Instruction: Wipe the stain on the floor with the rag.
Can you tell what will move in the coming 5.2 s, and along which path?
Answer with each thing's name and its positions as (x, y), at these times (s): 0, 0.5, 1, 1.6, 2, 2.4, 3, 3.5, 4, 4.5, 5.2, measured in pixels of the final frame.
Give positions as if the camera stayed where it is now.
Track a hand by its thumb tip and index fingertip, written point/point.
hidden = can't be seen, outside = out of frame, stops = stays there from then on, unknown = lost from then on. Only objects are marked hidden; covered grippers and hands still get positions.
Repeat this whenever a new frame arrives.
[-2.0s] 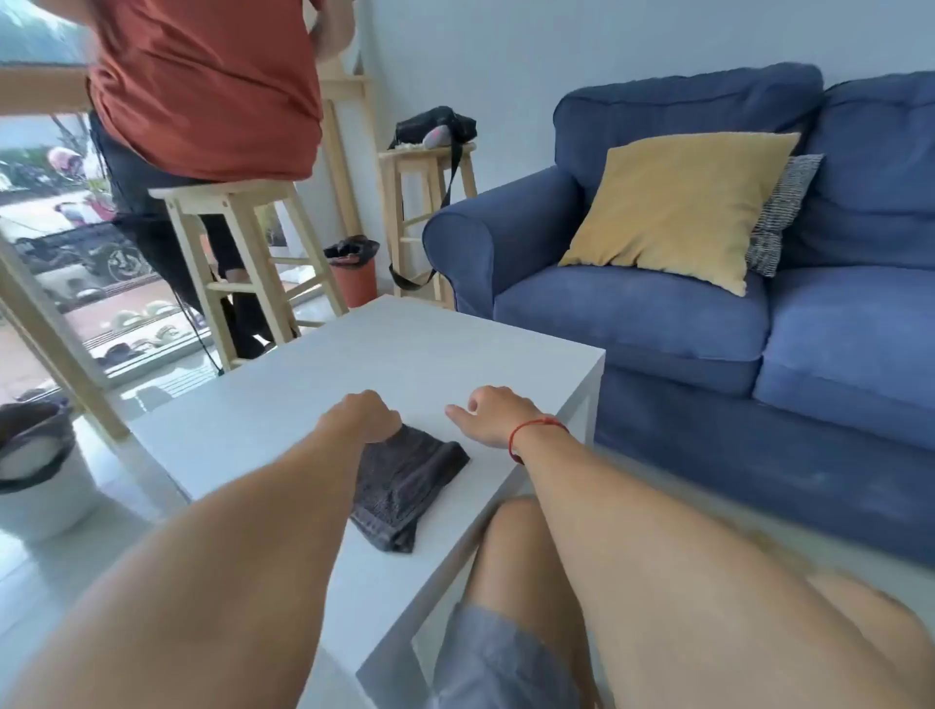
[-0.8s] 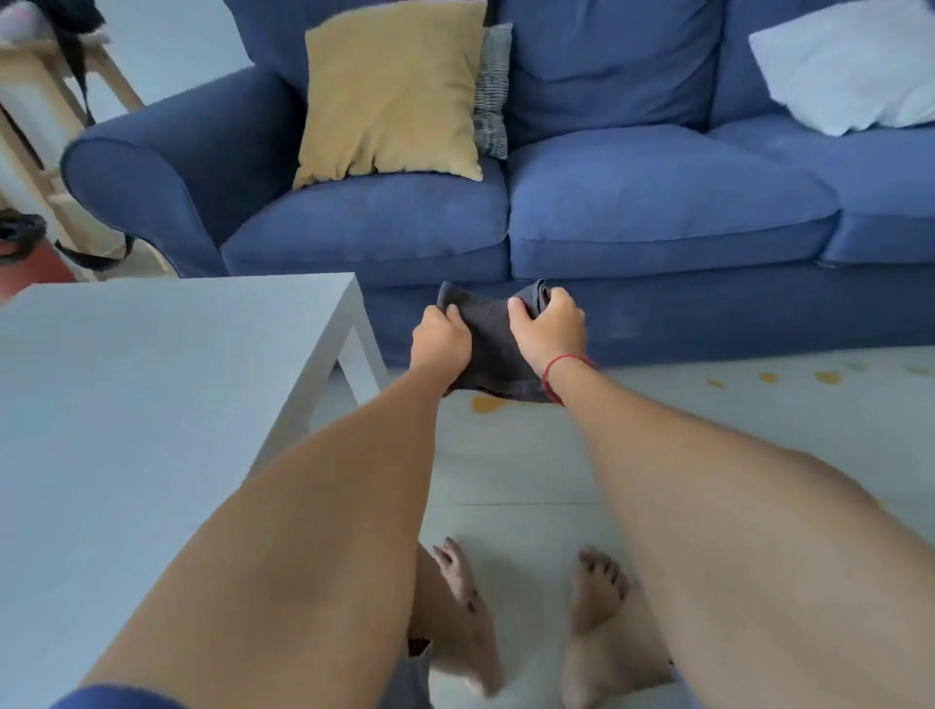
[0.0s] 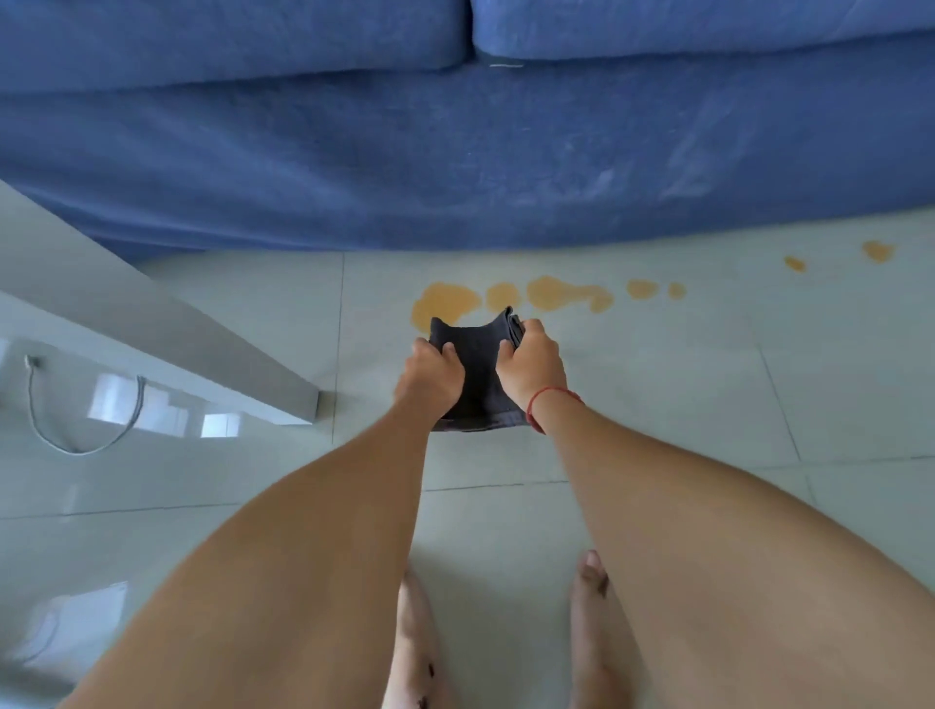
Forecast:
dark gray folded rag: (476, 373) (487, 381) (476, 333) (525, 361) (470, 332) (511, 382) (462, 341) (480, 357) (458, 366) (493, 320) (576, 370)
left hand: (446, 343)/(432, 358) (395, 336)/(373, 306) (393, 337)/(380, 308) (389, 337)/(370, 308) (385, 336)/(363, 307) (384, 336)/(362, 308) (380, 337)/(363, 308) (379, 336)/(363, 307) (379, 336)/(362, 306) (378, 339)/(362, 307) (464, 313)/(454, 283)
right hand: (509, 340)/(520, 336) (440, 391)/(448, 353) (437, 322)/(442, 292) (489, 342)/(498, 314) (426, 321)/(428, 294) (473, 378)/(469, 349) (425, 344)/(416, 318) (436, 348)/(436, 319) (413, 371)/(414, 340) (455, 312)/(457, 284) (546, 348)/(551, 322)

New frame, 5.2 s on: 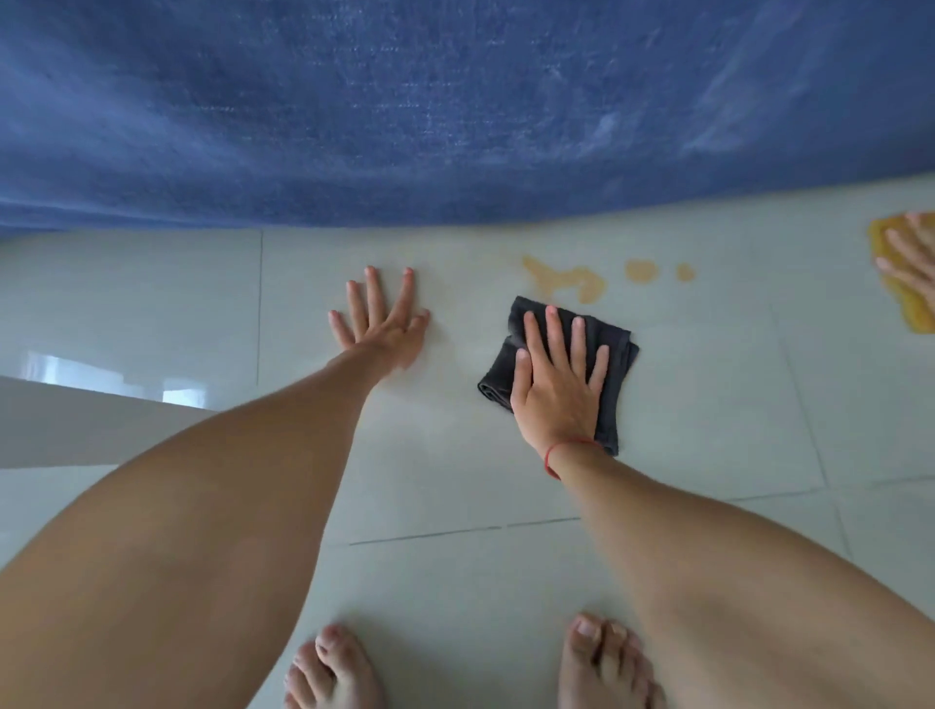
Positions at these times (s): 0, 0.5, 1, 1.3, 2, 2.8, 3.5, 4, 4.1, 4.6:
dark gray folded rag: (562, 374) (520, 326) (622, 330) (538, 309) (674, 328) (678, 303) (678, 340) (487, 319) (476, 353) (553, 335)
left hand: (422, 309)/(408, 269) (424, 308)/(411, 268) (423, 308)/(411, 270) (424, 308)/(413, 269) (494, 316)/(480, 276) (496, 318)/(482, 276) (483, 311)/(473, 267) (397, 308)/(379, 268) (380, 314)/(359, 274) (324, 354)/(303, 316)
right hand: (526, 352)/(532, 317) (473, 315)/(476, 278) (586, 307)/(604, 275) (491, 292)/(501, 257) (637, 298)/(665, 271) (639, 271)/(665, 247) (637, 312)/(663, 281) (434, 324)/(437, 287) (425, 360)/(424, 326) (499, 315)/(527, 281)

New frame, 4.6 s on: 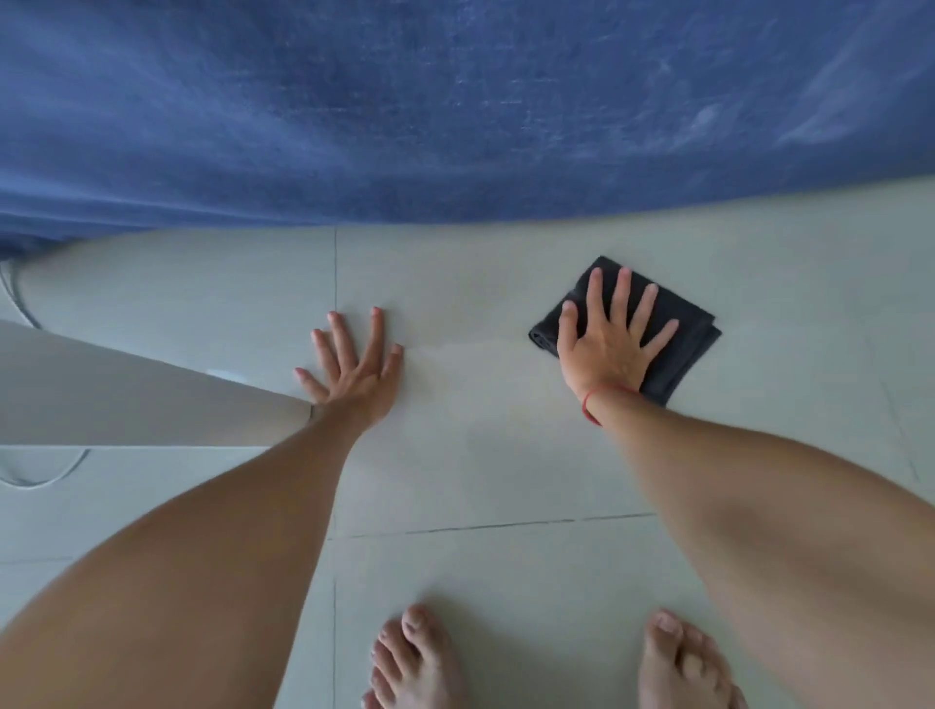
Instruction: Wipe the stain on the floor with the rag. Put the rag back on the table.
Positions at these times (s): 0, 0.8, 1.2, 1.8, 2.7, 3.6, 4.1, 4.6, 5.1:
dark gray folded rag: (625, 330) (591, 337) (427, 334) (647, 335) (668, 349) (610, 365) (607, 363) (587, 449) (495, 204)
left hand: (399, 346)/(378, 309) (360, 342)/(328, 308) (345, 341)/(317, 304) (356, 343)/(331, 307) (427, 373)/(354, 329) (423, 375)/(354, 329) (593, 349)/(543, 325) (565, 439)/(526, 426) unknown
right hand: (571, 310)/(597, 276) (542, 325)/(553, 288) (383, 365)/(362, 326) (599, 322)/(622, 286) (627, 340)/(646, 303) (569, 359)/(576, 318) (626, 347)/(664, 364) (621, 438)/(643, 440) unknown

